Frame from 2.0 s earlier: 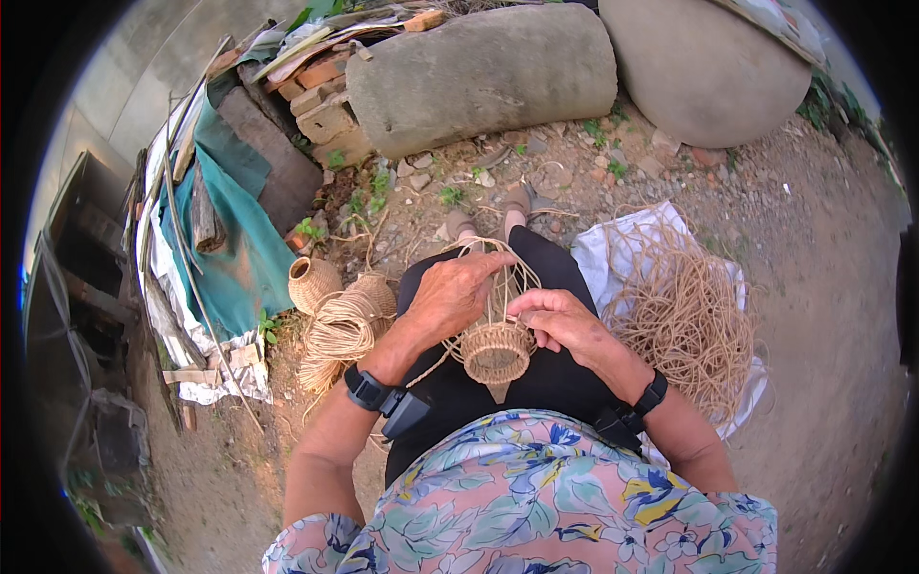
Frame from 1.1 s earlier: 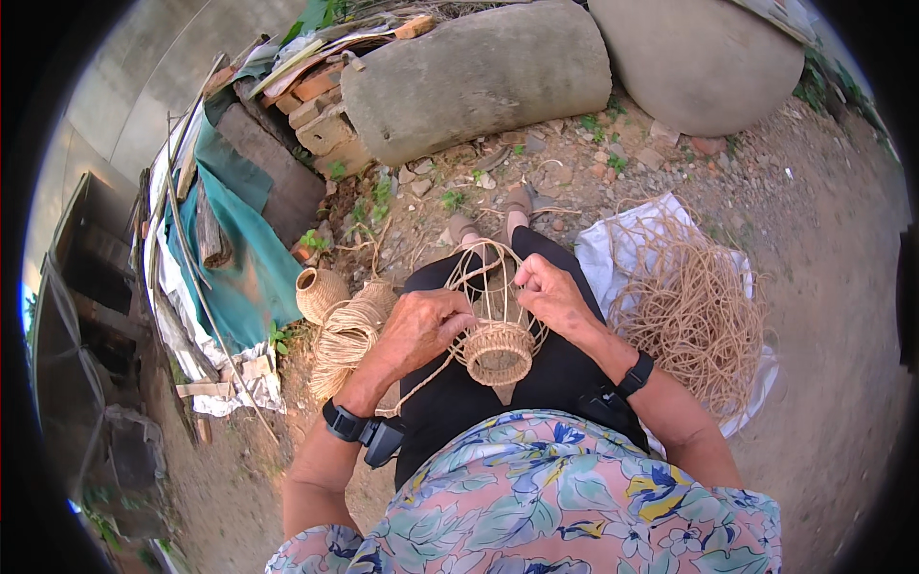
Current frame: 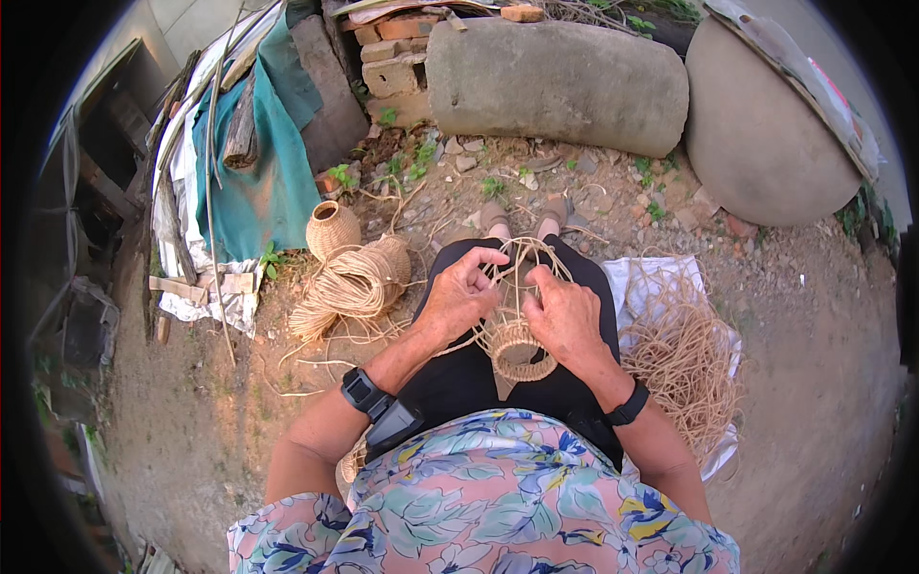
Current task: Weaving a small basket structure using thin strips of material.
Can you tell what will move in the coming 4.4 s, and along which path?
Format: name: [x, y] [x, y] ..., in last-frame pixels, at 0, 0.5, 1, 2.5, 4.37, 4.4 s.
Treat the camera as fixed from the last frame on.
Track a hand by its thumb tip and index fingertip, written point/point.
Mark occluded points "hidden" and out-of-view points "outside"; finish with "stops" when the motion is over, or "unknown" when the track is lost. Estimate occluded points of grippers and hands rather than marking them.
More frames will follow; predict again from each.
left hand: [497, 301]/[503, 262] [504, 291]/[508, 262] [525, 294]/[535, 264] [493, 265]/[491, 259] [510, 305]/[505, 287] [511, 309]/[503, 290]
right hand: [531, 295]/[532, 286] [545, 288]/[548, 282] [565, 309]/[565, 305] stops

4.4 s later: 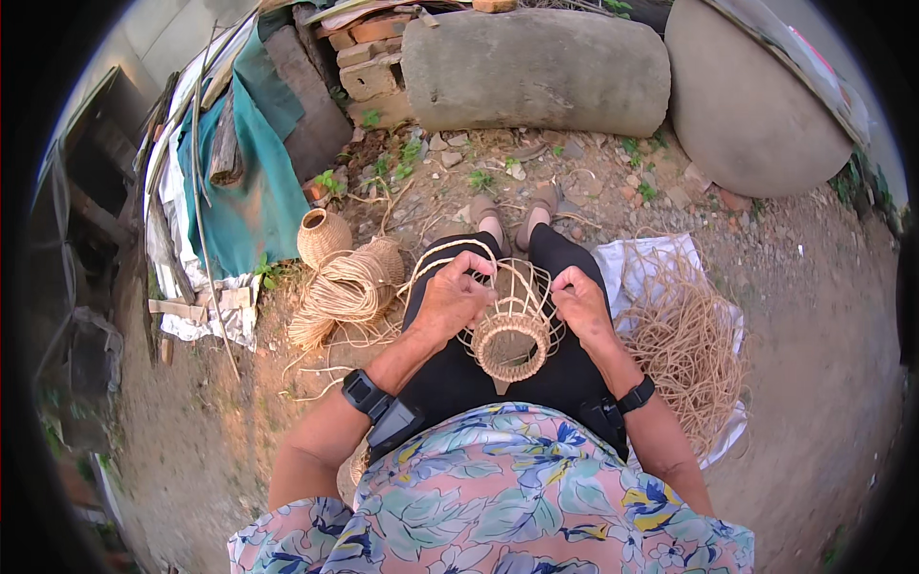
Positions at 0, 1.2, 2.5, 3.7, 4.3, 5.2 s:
left hand: [500, 295]/[490, 277] [462, 268]/[468, 268] [465, 273]/[463, 280] [470, 306]/[472, 307] [449, 295]/[446, 291] [461, 285]/[460, 279]
right hand: [555, 295]/[555, 291] [522, 262]/[521, 258] [559, 281]/[564, 273] [671, 257]/[681, 268] [555, 310]/[542, 301] unknown

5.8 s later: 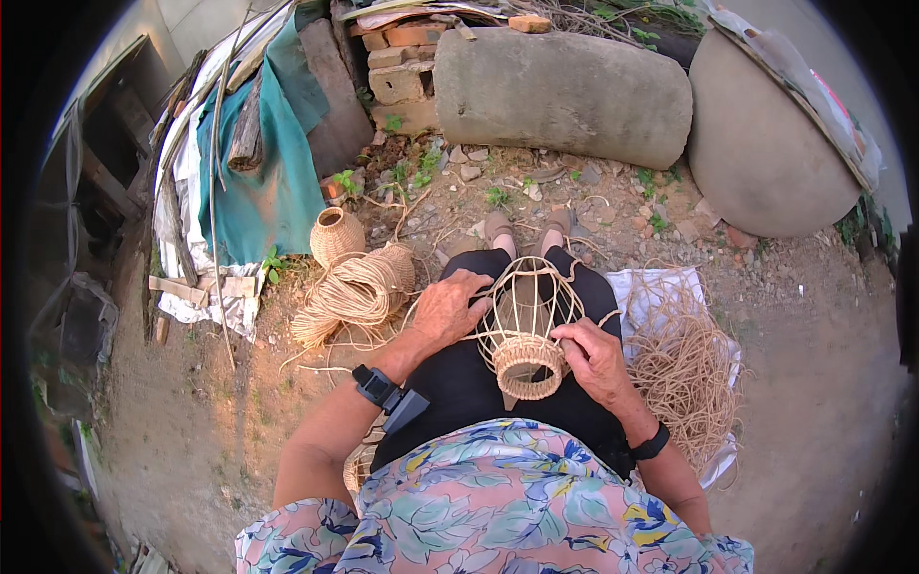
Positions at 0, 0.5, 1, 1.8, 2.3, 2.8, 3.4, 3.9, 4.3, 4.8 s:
left hand: [488, 299]/[487, 281] [338, 328]/[338, 314] [369, 337]/[366, 337] [499, 322]/[504, 301] [569, 309]/[566, 298] [570, 311]/[577, 299] [515, 262]/[524, 255] [570, 259]/[579, 243] [544, 300]/[566, 266] [463, 263]/[472, 249]
right hand: [569, 345]/[558, 334] [573, 344]/[565, 333] [574, 342]/[564, 329] [585, 334]/[592, 333] [584, 347]/[582, 328] [557, 363]/[556, 346] [568, 354]/[570, 321] [524, 368]/[548, 324] [537, 362]/[550, 324] [526, 360]/[536, 313]

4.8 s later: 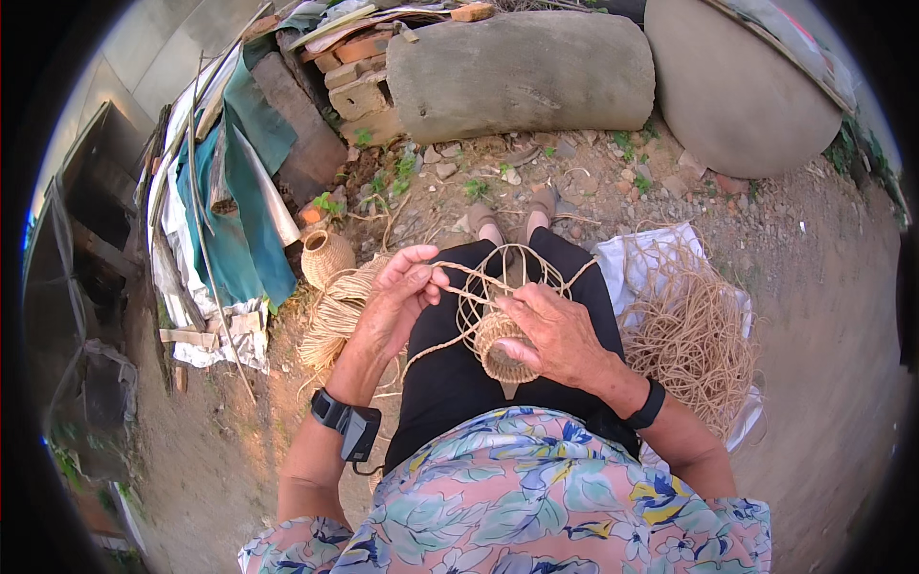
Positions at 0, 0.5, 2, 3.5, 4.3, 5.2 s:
left hand: [425, 265]/[433, 250] [489, 262]/[488, 233] [460, 326]/[456, 311] [481, 262]/[481, 252] [480, 268]/[480, 258] [524, 297]/[538, 275]
right hand: [506, 350]/[507, 301] [501, 351]/[511, 314] [476, 298]/[495, 292] [508, 326]/[511, 289] [510, 327]/[514, 290] [518, 342]/[526, 323]

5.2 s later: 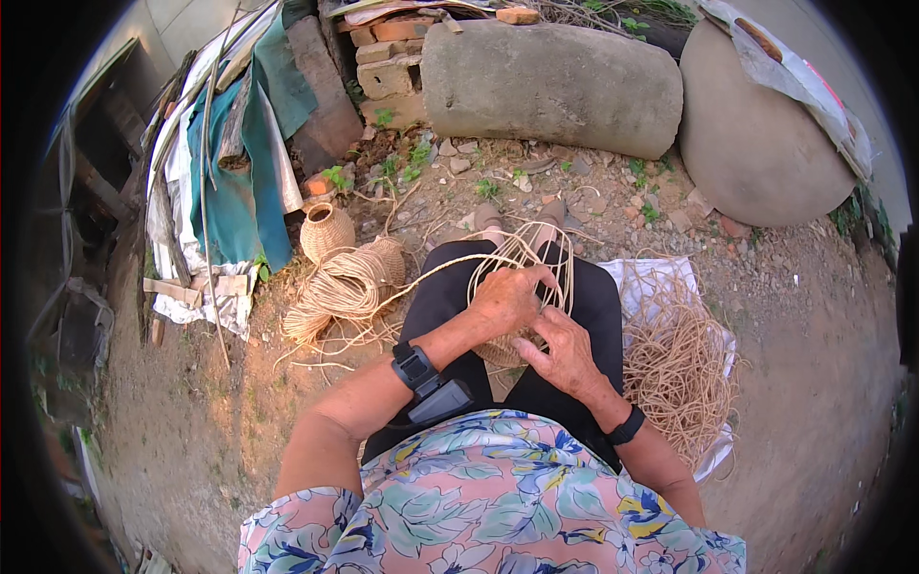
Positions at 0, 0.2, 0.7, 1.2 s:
left hand: [531, 302]/[547, 283] [534, 307]/[549, 288] [482, 307]/[477, 309] [502, 297]/[505, 283]
right hand: [519, 345]/[529, 328] [533, 342]/[534, 332] [564, 287]/[573, 276] [549, 291]/[561, 272]

